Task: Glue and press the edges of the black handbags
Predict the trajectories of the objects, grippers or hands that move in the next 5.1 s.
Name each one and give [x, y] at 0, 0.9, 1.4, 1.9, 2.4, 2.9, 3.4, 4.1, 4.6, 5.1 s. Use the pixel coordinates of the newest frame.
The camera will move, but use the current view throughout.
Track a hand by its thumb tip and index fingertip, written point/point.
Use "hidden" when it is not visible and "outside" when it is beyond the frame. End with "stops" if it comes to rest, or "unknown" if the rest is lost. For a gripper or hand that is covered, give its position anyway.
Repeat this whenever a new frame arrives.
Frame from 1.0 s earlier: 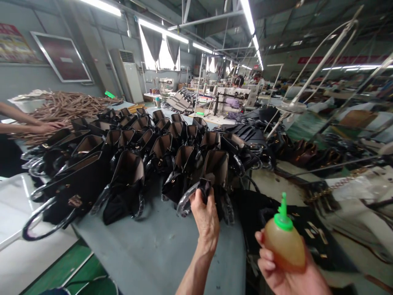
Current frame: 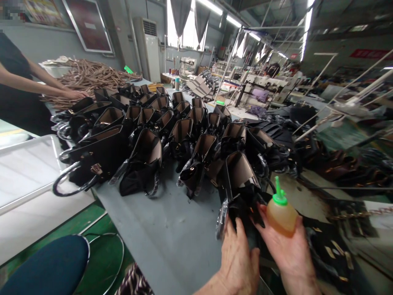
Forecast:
glue squeeze bottle with green nozzle: [282, 216] [286, 216] [284, 213] [277, 206] [276, 202] [274, 201] [264, 197] [275, 187] [385, 276] outside
black handbag with tan interior: [241, 188] [243, 190] [243, 189] [239, 189] [241, 187] [240, 184] [232, 176] [234, 172] stops
black handbag with tan interior: [322, 246] [322, 246] [322, 246] [322, 246] [322, 246] [322, 246] [322, 246] [322, 246] [322, 246] [312, 238]
left hand: [256, 256]/[241, 221] [215, 182]/[213, 178] [214, 175]/[214, 173] [212, 172]/[211, 169] [219, 186]/[217, 182] [229, 205]/[227, 197] [214, 196]/[214, 189] [222, 187]/[217, 185] [242, 231]/[240, 217] [266, 234]/[259, 230]
right hand: [299, 213]/[277, 205] [305, 216]/[282, 207] [304, 213]/[279, 205] [295, 205]/[275, 196] [292, 201]/[273, 193] [288, 199]/[271, 192] [277, 193]/[261, 187] [287, 184]/[270, 179] outside/[369, 259] outside

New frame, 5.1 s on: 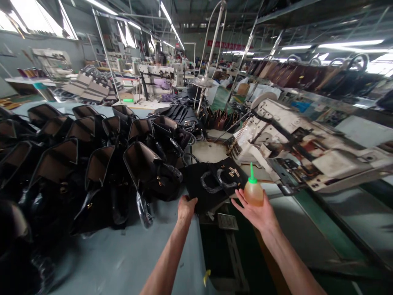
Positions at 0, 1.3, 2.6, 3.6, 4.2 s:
glue squeeze bottle with green nozzle: [254, 193] [255, 175] [160, 219] [73, 279] [154, 224]
black handbag with tan interior: [212, 182] [215, 193] hidden outside hidden
left hand: [198, 197]/[194, 198] [197, 206]/[194, 204] unknown
right hand: [260, 188]/[247, 188] [259, 169]/[252, 167] [160, 203]/[149, 207] [77, 253]/[63, 266] [157, 202]/[130, 215]

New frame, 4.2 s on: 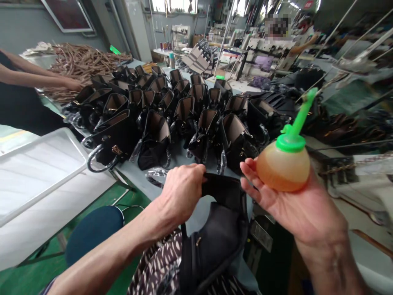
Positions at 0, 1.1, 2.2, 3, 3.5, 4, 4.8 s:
glue squeeze bottle with green nozzle: [284, 165] [247, 165] [232, 170] [228, 174] [234, 186] [219, 177] [225, 176]
black handbag with tan interior: [215, 225] [197, 195] [183, 211] [191, 204] [189, 201] [184, 210] [183, 210]
left hand: [200, 176]/[200, 182] [217, 193]/[219, 197] [153, 209]/[147, 213] [167, 209]/[167, 205] [164, 192]/[165, 190] unknown
right hand: [294, 153]/[266, 151] [264, 155]/[241, 156] [245, 158]/[231, 158] [237, 164]/[228, 161] [243, 172]/[229, 169] [226, 163]/[216, 164] [234, 163]/[221, 166]

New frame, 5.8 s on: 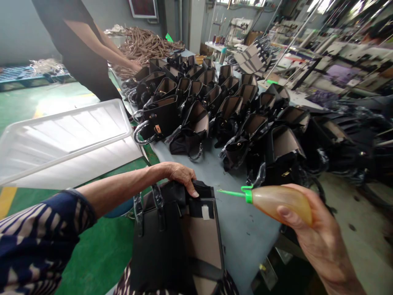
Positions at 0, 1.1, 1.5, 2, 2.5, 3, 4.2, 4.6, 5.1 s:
glue squeeze bottle with green nozzle: [280, 204] [262, 196] [262, 196] [262, 201] [260, 202] [260, 207] [257, 210] [256, 217] [254, 224]
black handbag with tan interior: [179, 238] [175, 240] [176, 239] [175, 238] [176, 237] [175, 235] [175, 236] [175, 236] [176, 228]
right hand: [276, 202]/[281, 187] [259, 197]/[264, 184] [259, 196]/[264, 183] [257, 202]/[260, 188] [256, 202]/[258, 190] [255, 206]/[256, 193] [252, 210]/[253, 197] [251, 218]/[252, 203] [249, 224]/[250, 209]

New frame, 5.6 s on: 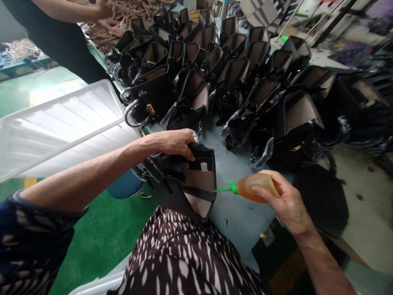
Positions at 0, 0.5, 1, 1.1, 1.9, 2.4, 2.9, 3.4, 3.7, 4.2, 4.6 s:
glue squeeze bottle with green nozzle: [256, 187] [253, 175] [247, 175] [247, 174] [245, 178] [245, 181] [244, 186] [244, 188] [244, 191] [244, 195] [243, 198]
black handbag with tan interior: [184, 182] [184, 168] [185, 172] [185, 174] [183, 187] [182, 191] [182, 196] [182, 199] stops
left hand: [194, 161]/[191, 160] [191, 153]/[190, 152] [194, 157]/[190, 155] [194, 159]/[189, 157] [193, 175]/[191, 172] [194, 179]/[193, 174] [192, 185]/[192, 176] [190, 189]/[193, 178] stops
right hand: [253, 186]/[257, 177] [251, 174]/[258, 166] [242, 175]/[252, 165] [242, 175]/[251, 165] [241, 176]/[248, 169] [240, 180]/[246, 173] [241, 184]/[246, 178] [240, 187]/[245, 181] [241, 188]/[244, 183] [241, 190]/[242, 187] [240, 193]/[241, 190]

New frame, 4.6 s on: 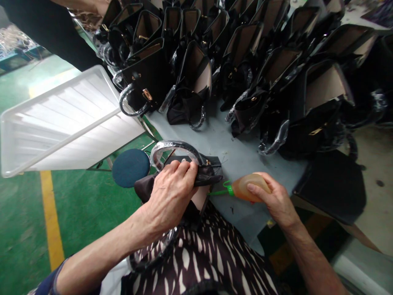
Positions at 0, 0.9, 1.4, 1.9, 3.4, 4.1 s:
glue squeeze bottle with green nozzle: [251, 188] [252, 187] [252, 185] [248, 195] [251, 203] [253, 208]
black handbag with tan interior: [185, 193] [186, 193] [186, 191] [186, 191] [184, 188] [184, 184]
left hand: [194, 182]/[196, 167] [195, 181]/[196, 166] [195, 182]/[197, 167] [194, 182]/[196, 166] [193, 175]/[195, 165] [197, 169]/[196, 159]
right hand: [249, 183]/[249, 179] [249, 184]/[252, 179] [247, 182]/[252, 176] [246, 191]/[247, 185] [251, 197]/[246, 195] [253, 202]/[246, 200]

